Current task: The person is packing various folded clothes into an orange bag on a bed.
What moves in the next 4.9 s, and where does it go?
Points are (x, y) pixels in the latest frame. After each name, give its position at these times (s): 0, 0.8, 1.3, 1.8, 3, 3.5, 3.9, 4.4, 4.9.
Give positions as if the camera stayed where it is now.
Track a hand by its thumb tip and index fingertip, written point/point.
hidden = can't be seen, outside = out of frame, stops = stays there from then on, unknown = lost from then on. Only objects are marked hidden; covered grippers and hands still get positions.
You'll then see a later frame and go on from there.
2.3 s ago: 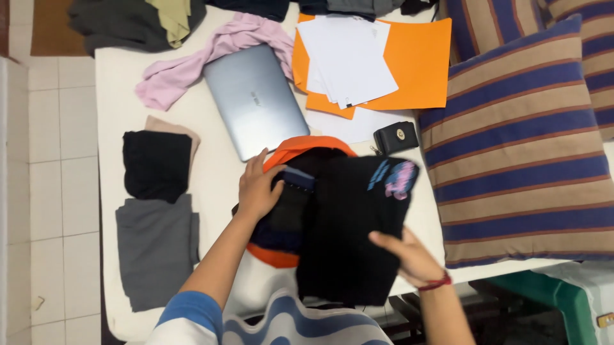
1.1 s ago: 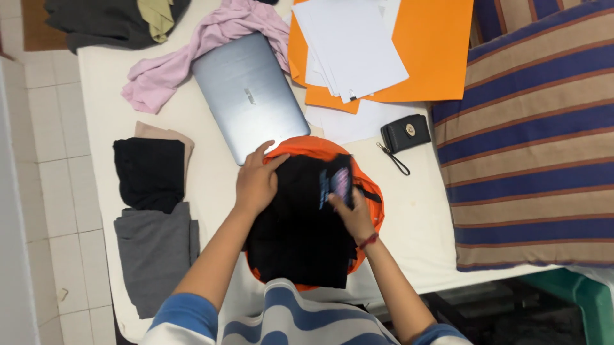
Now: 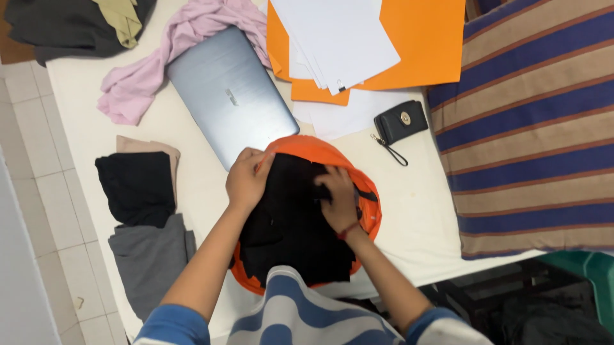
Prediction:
orange tote bag: (307, 215) (308, 216) (304, 216) (302, 209) (299, 217) (293, 209) (296, 218) (301, 217) (298, 211)
folded black printed T-shirt: (296, 220) (304, 218) (298, 219) (313, 217) (303, 214) (293, 207) (295, 216) (297, 218) (300, 213)
left hand: (273, 153)/(275, 156) (273, 159)/(278, 159) (278, 164)/(282, 162) (315, 190)/(330, 181) (347, 270)/(349, 230) (318, 255)/(338, 229) (311, 267)/(338, 248) (337, 268)/(333, 264) (333, 257)/(333, 253)
right hand: (322, 197)/(318, 184) (270, 225)/(278, 171) (301, 186)/(316, 159) (360, 168)/(379, 157) (352, 222)/(380, 197) (364, 231)/(360, 221) (357, 228)/(369, 207) (323, 241)/(339, 177) (349, 290)/(348, 272)

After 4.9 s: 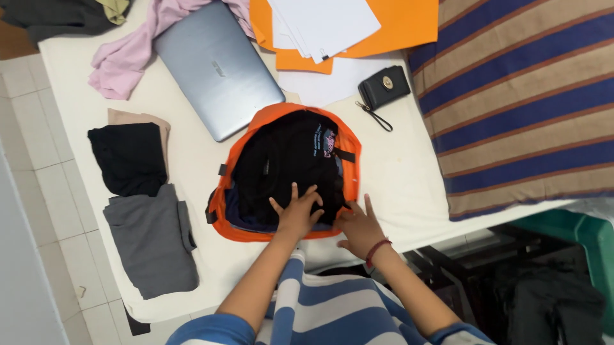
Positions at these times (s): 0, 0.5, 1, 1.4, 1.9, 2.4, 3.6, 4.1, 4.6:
folded gray garment: (151, 241) (151, 241) (151, 241) (151, 241) (147, 244) (115, 278) (272, 197) (264, 185) (273, 172)
left hand: (321, 212)/(320, 208) (309, 229)/(295, 179) (294, 238)/(283, 219) (204, 280)/(213, 274) outside (139, 341)/(151, 327) (245, 232)/(211, 208) (266, 241)/(236, 227) (264, 245)/(227, 213)
right hand: (338, 246)/(337, 230) (308, 229)/(314, 227) (217, 228)/(205, 220) (190, 235)/(198, 217) (156, 237)/(186, 224) (129, 265)/(149, 238) (296, 174)/(315, 157) (268, 253)/(262, 200) (270, 231)/(253, 195)

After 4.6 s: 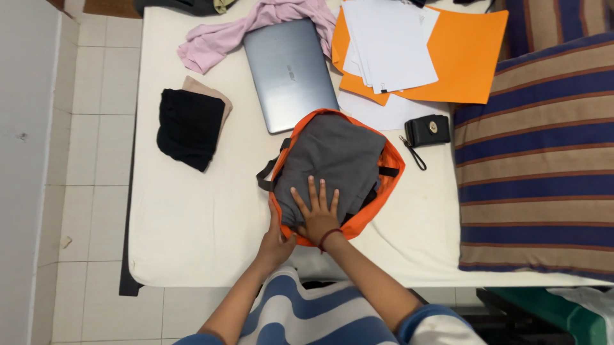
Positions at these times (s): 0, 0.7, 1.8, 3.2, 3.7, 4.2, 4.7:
folded gray garment: (329, 171) (318, 141) stops
folded black and beige clothes: (192, 125) (192, 125) (192, 125) (262, 175) (334, 186) stops
left hand: (296, 235)/(269, 197) (318, 252)/(324, 227) (249, 248)/(258, 239) (202, 233)/(214, 227) (315, 216)/(321, 193) (339, 208)/(350, 182) (339, 213)/(349, 180)
right hand: (297, 228)/(292, 190) (346, 241)/(345, 226) (237, 190)/(236, 180) (273, 181)/(286, 161) (367, 196)/(364, 195) (360, 230)/(369, 218) (371, 217)/(367, 216)

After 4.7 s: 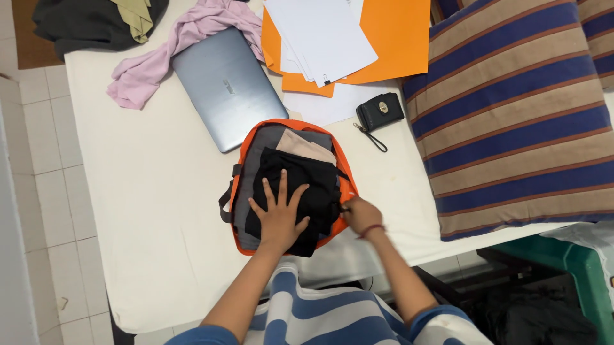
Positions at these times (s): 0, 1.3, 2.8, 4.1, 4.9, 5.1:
orange tote bag: (293, 188) (265, 195) (263, 188) outside outside outside
folded black and beige clothes: (294, 195) (289, 188) outside stops
left hand: (306, 219)/(307, 184) (312, 214)/(313, 180) (214, 171)/(231, 165) outside outside outside
right hand: (345, 212)/(342, 211) (309, 266)/(314, 289) (281, 206)/(253, 177) outside outside outside

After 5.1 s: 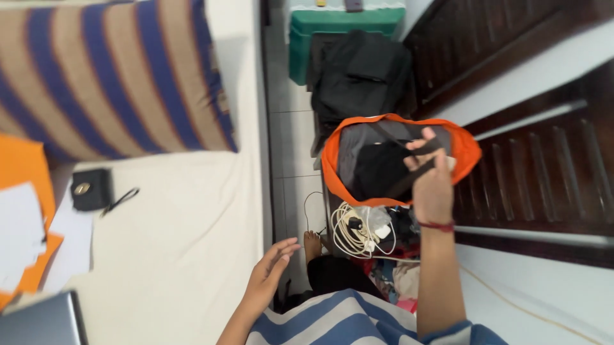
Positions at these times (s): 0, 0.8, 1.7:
left hand: (286, 255)/(296, 240) (322, 239)/(332, 228) outside
right hand: (419, 151)/(423, 133) (409, 189)/(405, 188) (302, 333)/(292, 321)

